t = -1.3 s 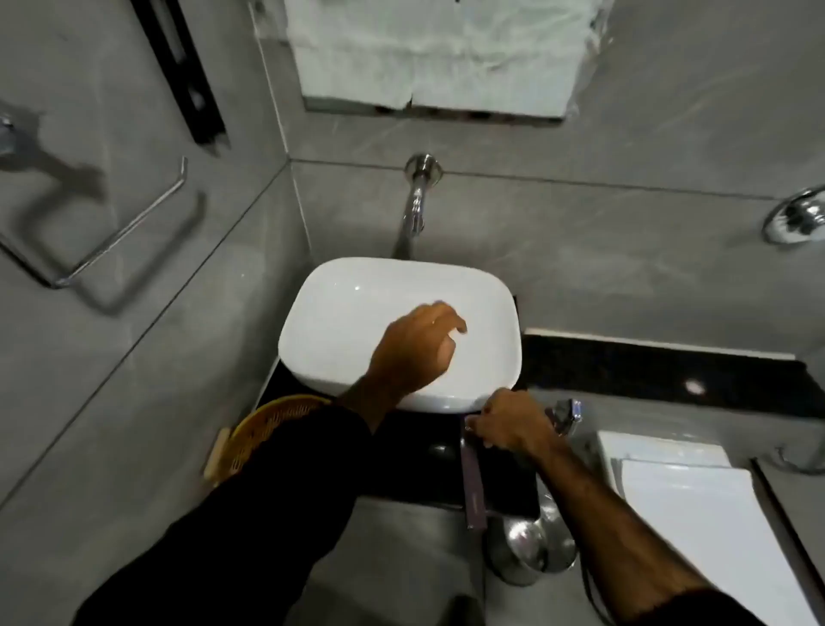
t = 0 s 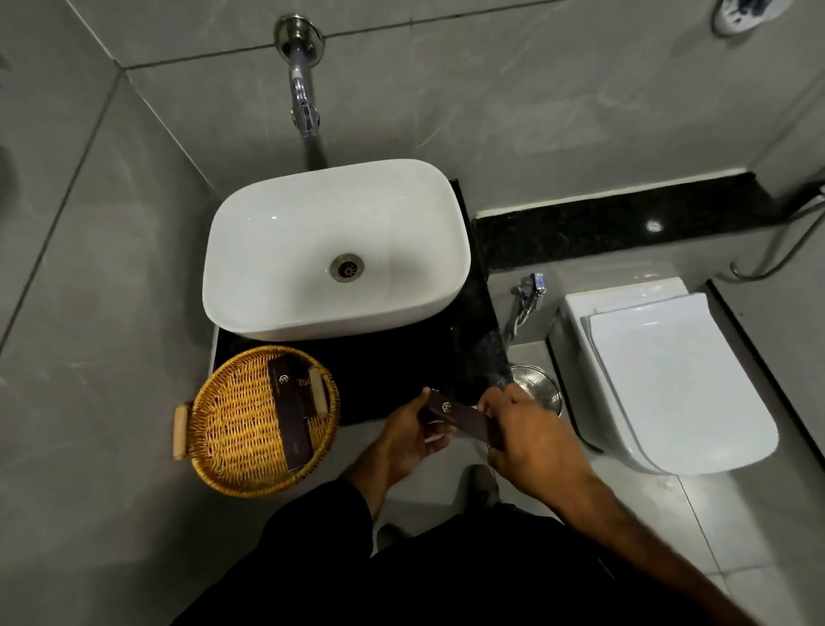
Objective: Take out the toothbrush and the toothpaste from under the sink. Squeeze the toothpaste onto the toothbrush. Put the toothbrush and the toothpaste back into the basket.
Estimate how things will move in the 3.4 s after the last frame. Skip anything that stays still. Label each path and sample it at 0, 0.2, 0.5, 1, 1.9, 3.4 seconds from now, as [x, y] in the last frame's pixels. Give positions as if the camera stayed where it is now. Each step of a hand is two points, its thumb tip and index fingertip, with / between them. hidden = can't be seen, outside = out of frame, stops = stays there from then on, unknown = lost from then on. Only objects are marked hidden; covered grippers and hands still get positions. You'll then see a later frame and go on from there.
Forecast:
dark purple cardboard box: [465, 418] [476, 428] [455, 431] [534, 347] [547, 374] hidden
white toothbrush: hidden hidden hidden [444, 414] [526, 463] [264, 431]
small toothpaste tube: hidden hidden [437, 431] [429, 439] [479, 426] [238, 414]
left hand: [429, 392]/[445, 403] [431, 391]/[451, 411] [441, 394]/[457, 417] [428, 410]/[433, 421] [477, 373]/[480, 405] [240, 420]/[239, 413]
right hand: [488, 451]/[483, 411] [507, 439]/[487, 412] [474, 415]/[480, 405] [564, 382]/[547, 334] [491, 415]/[488, 443] [258, 417]/[272, 417]

